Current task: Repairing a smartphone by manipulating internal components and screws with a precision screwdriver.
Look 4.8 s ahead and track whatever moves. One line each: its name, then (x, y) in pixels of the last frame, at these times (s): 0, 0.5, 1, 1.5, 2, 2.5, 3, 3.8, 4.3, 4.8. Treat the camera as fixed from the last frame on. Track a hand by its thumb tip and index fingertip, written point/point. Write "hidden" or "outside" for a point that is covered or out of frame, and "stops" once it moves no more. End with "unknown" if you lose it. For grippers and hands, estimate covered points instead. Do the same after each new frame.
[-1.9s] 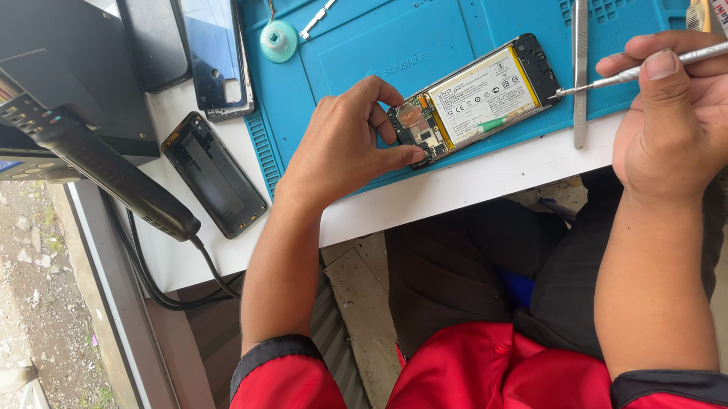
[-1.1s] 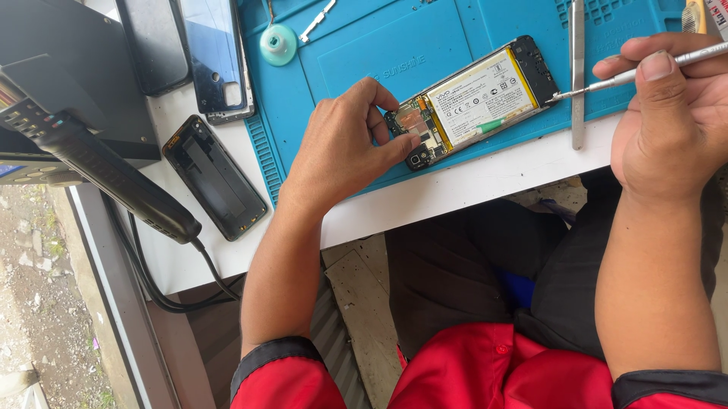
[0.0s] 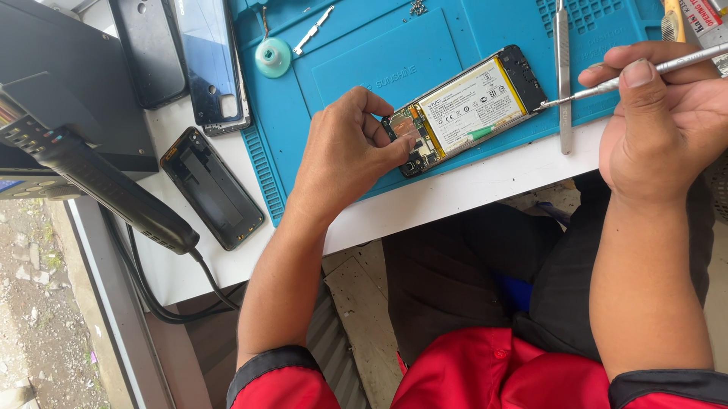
silver precision screwdriver with red cap: (637, 77) (637, 77) (638, 77) (651, 74) (649, 72) (645, 75) (654, 70) (665, 71) stops
opened smartphone with exposed battery: (463, 111) (463, 111) (463, 111) (466, 109) (466, 109) (466, 109) (467, 111) (448, 118) stops
left hand: (410, 136)/(391, 124) (415, 138)/(390, 124) (406, 176)/(394, 123) (406, 175)/(389, 118) (408, 169)/(383, 128) (411, 169)/(385, 140) (411, 171)/(389, 146) (391, 156)/(377, 135) (395, 168)/(370, 168) (402, 175)/(366, 170)
right hand: (631, 62)/(620, 65) (632, 61)/(623, 66) (632, 62)/(621, 66) (636, 53)/(722, 15) (633, 54)/(718, 14) (641, 58)/(713, 5) (647, 62)/outside (651, 67)/(724, 10) (659, 69)/(727, 16) (658, 67)/outside

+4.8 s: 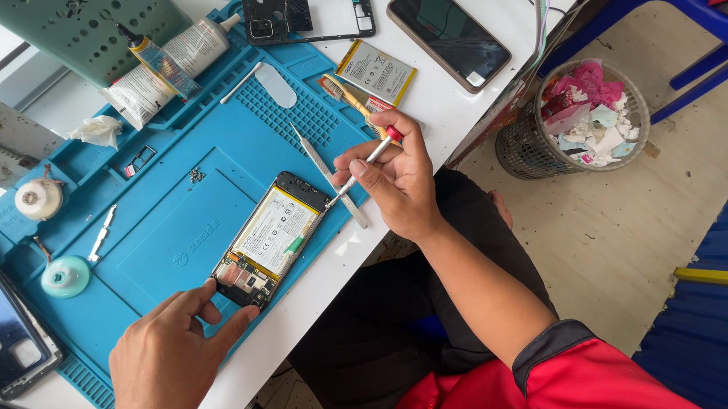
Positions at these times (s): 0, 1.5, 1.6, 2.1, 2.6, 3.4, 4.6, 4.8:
left hand: (251, 308)/(215, 323) (222, 292)/(218, 294) (224, 290)/(215, 294) (221, 282)/(211, 285) (200, 286)/(207, 285) (204, 283)/(206, 288) (239, 312)/(196, 294) (243, 310)/(194, 291)
right hand: (354, 165)/(368, 123) (359, 163)/(370, 123) (358, 163)/(369, 124) (358, 165)/(374, 123) (358, 158)/(353, 157) (360, 154)/(356, 151) (364, 153)/(358, 154) (363, 152)/(362, 156)

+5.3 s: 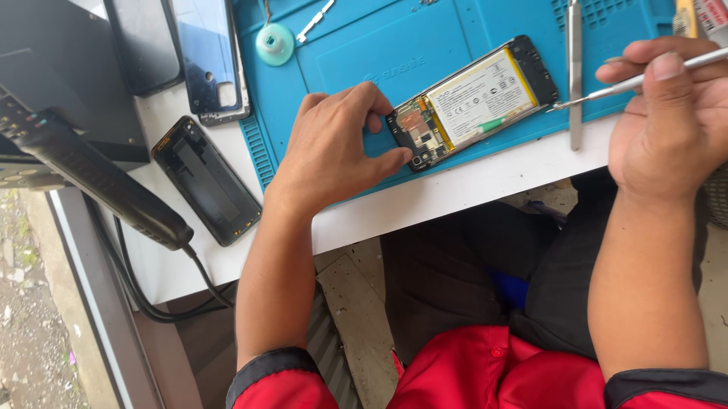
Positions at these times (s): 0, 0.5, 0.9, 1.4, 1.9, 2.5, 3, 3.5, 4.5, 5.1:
silver precision screwdriver with red cap: (653, 76) (663, 71) (557, 127) (543, 119) (576, 77) (643, 43) (636, 92) (642, 89) (554, 118) (552, 118)
metal tweezers: (574, 69) (574, 69) (574, 69) (574, 69) (568, 30) (592, 65) (599, 38) (627, 56) stops
opened smartphone with exposed battery: (473, 103) (466, 105) (458, 106) stops
left hand: (405, 157)/(382, 121) (425, 112)/(426, 119) (456, 139)/(458, 129) (453, 133)/(450, 133) (447, 125)/(444, 122) (444, 124)/(440, 124) (446, 127)/(443, 127) (445, 129)/(444, 119) (435, 123)/(448, 122) (440, 133)/(449, 130)
right hand: (665, 56)/(645, 57) (676, 50)/outside (545, 114)/(623, 97) (533, 106)/(596, 86) (581, 53)/(643, 20) (658, 15)/(647, 22) (644, 61)/(711, 45) (658, 60)/(721, 40) (557, 100)/(629, 90) (549, 99)/(621, 78)

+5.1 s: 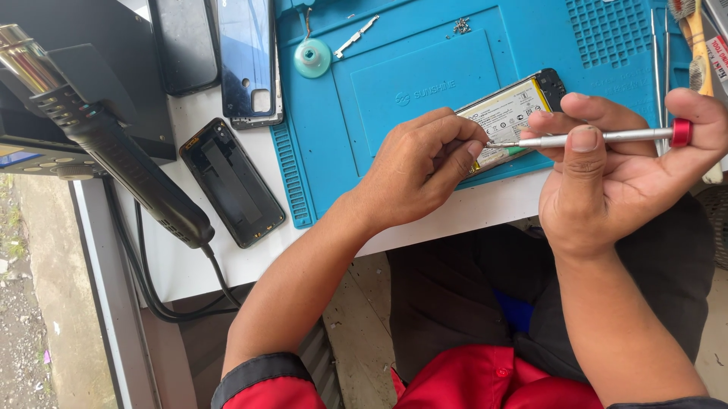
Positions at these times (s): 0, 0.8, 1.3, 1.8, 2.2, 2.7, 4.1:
silver precision screwdriver with red cap: (589, 139) (518, 165) (504, 165) (464, 159) (464, 153) (465, 155) (464, 143)
left hand: (476, 147)/(484, 144) (435, 173)/(423, 131) (436, 172)/(418, 132) (430, 169)/(417, 136) (436, 171)/(419, 135) stops
right hand: (588, 121)/(660, 106) (502, 157)/(555, 131) (487, 162)/(528, 136) (442, 172)/(453, 121) (449, 162)/(445, 116) (457, 169)/(446, 119) (449, 149)/(452, 109)

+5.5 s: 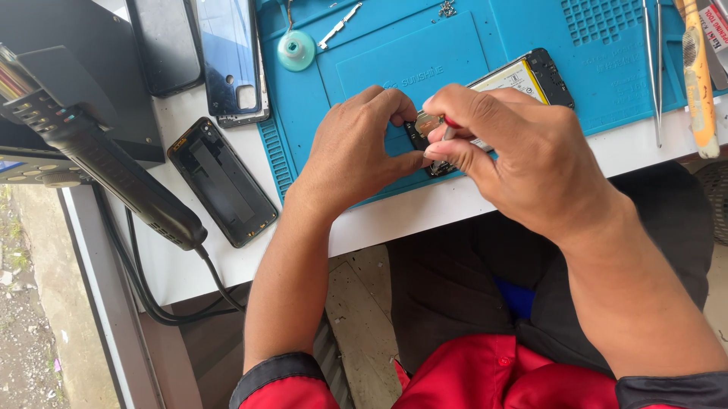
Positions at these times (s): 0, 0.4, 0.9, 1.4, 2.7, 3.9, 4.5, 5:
silver precision screwdriver with red cap: (448, 134) (453, 127) (479, 143) (582, 114) (595, 101) (599, 105) (593, 107) (605, 109)
opened smartphone with exposed battery: (490, 109) (488, 110) (485, 112) (506, 97) (512, 91) stops
left hand: (426, 160)/(409, 123) (426, 163)/(408, 120) (420, 173)/(415, 106) (451, 157)/(438, 102) (470, 125)/(463, 108) (491, 146)/(493, 133) (485, 144)/(491, 133) (479, 131)/(487, 120)
right hand: (426, 148)/(430, 109) (444, 140)/(437, 91) (458, 162)/(484, 105) (551, 123)/(641, 69) (578, 107)/(658, 59) (573, 108)/(643, 65) (572, 109)/(640, 64) (581, 111)/(660, 71)

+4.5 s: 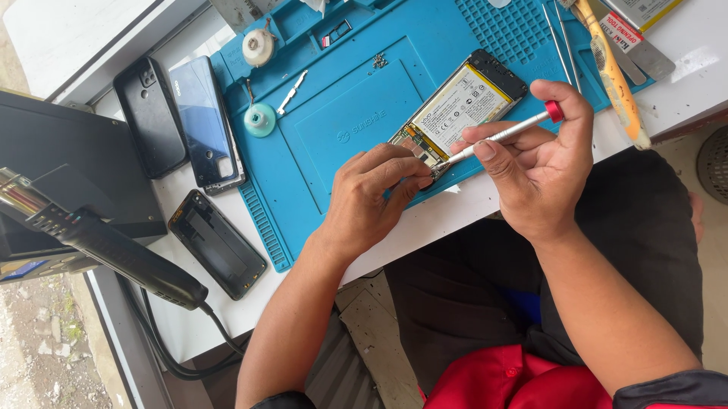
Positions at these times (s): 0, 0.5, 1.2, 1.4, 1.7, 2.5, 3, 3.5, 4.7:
silver precision screwdriver with red cap: (499, 137) (507, 139) (499, 143) (500, 145) (495, 149) (495, 149) (453, 140) (412, 118) (376, 121)
left hand: (424, 179)/(428, 169) (415, 170)/(421, 158) (414, 170)/(424, 162) (415, 171)/(425, 162) (414, 169)/(421, 160) (400, 171)/(419, 156) (361, 156)/(365, 159) (376, 153)/(365, 164) (379, 155)/(364, 164)
right hand: (481, 142)/(528, 95) (487, 144)/(542, 100) (486, 146)/(541, 108) (486, 146)/(542, 106) (482, 154)/(537, 120) (483, 154)/(538, 115) (436, 144)/(474, 101) (404, 121)/(434, 54) (366, 133)/(354, 89)

